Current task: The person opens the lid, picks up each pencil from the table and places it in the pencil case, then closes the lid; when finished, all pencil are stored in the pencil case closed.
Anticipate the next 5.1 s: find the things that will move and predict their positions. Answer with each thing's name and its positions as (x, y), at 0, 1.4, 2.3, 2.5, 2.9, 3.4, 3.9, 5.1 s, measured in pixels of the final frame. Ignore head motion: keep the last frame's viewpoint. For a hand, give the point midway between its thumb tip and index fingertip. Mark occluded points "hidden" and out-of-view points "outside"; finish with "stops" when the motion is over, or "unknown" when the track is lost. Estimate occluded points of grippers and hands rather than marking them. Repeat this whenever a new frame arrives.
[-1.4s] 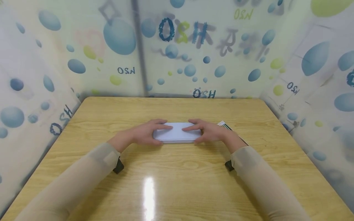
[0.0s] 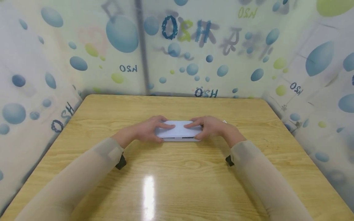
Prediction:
left hand: (166, 134) (159, 126) (159, 114) (159, 112) (154, 107) (155, 110) (154, 114) (156, 117)
right hand: (186, 133) (196, 127) (192, 135) stops

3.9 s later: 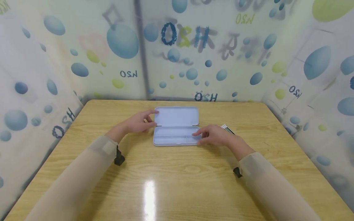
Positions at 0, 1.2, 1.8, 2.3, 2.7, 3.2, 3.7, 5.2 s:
left hand: (154, 119) (156, 121) (156, 121) (157, 132) (157, 135) stops
right hand: (192, 140) (192, 140) (192, 140) (192, 140) (192, 140) (192, 141) (192, 140) (233, 133)

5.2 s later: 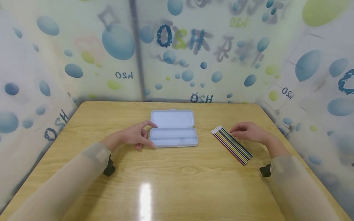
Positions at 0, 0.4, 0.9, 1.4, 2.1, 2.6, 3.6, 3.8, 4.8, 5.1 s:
black striped pencil: (237, 141) (237, 141) (237, 140) (239, 138) (240, 139) (241, 136) (200, 126) (197, 128) (174, 133) (175, 134)
right hand: (228, 134) (231, 136) (230, 136) (230, 133) (231, 135) (233, 133) (195, 127) (189, 128) (169, 133) (168, 134)

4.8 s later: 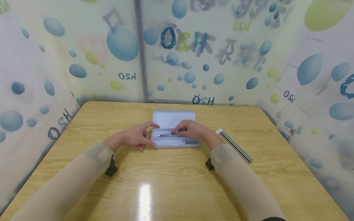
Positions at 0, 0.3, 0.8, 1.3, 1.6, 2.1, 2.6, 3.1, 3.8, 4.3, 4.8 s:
green striped pencil: (236, 144) (236, 144) (236, 144) (236, 144) (236, 144) (236, 144) (237, 143) (240, 141) (239, 140) (242, 135) (228, 127)
right hand: (172, 134) (170, 135) (172, 133) (198, 129) (214, 130) (232, 137) (231, 138) (232, 137) (232, 137) (235, 133) (222, 127)

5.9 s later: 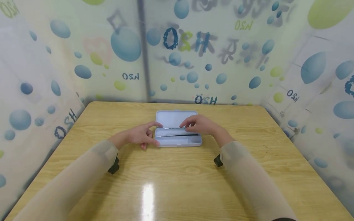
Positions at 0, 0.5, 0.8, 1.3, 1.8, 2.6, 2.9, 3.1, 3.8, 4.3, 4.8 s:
green striped pencil: (184, 128) (179, 132) stops
yellow striped pencil: (239, 144) (239, 144) (239, 144) (239, 144) (239, 144) (239, 144) (240, 144) (242, 142) (241, 141) (242, 138) (238, 127)
right hand: (180, 129) (172, 133) (172, 133) (186, 130) (218, 130) (231, 138) (232, 138) (232, 136) (233, 135) (235, 134) (231, 126)

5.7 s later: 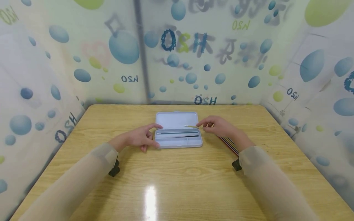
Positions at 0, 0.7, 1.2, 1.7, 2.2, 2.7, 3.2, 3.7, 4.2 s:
yellow striped pencil: (204, 128) (181, 133) (177, 135) stops
right hand: (197, 128) (174, 133) (170, 134) (182, 131) (209, 130) (229, 135) stops

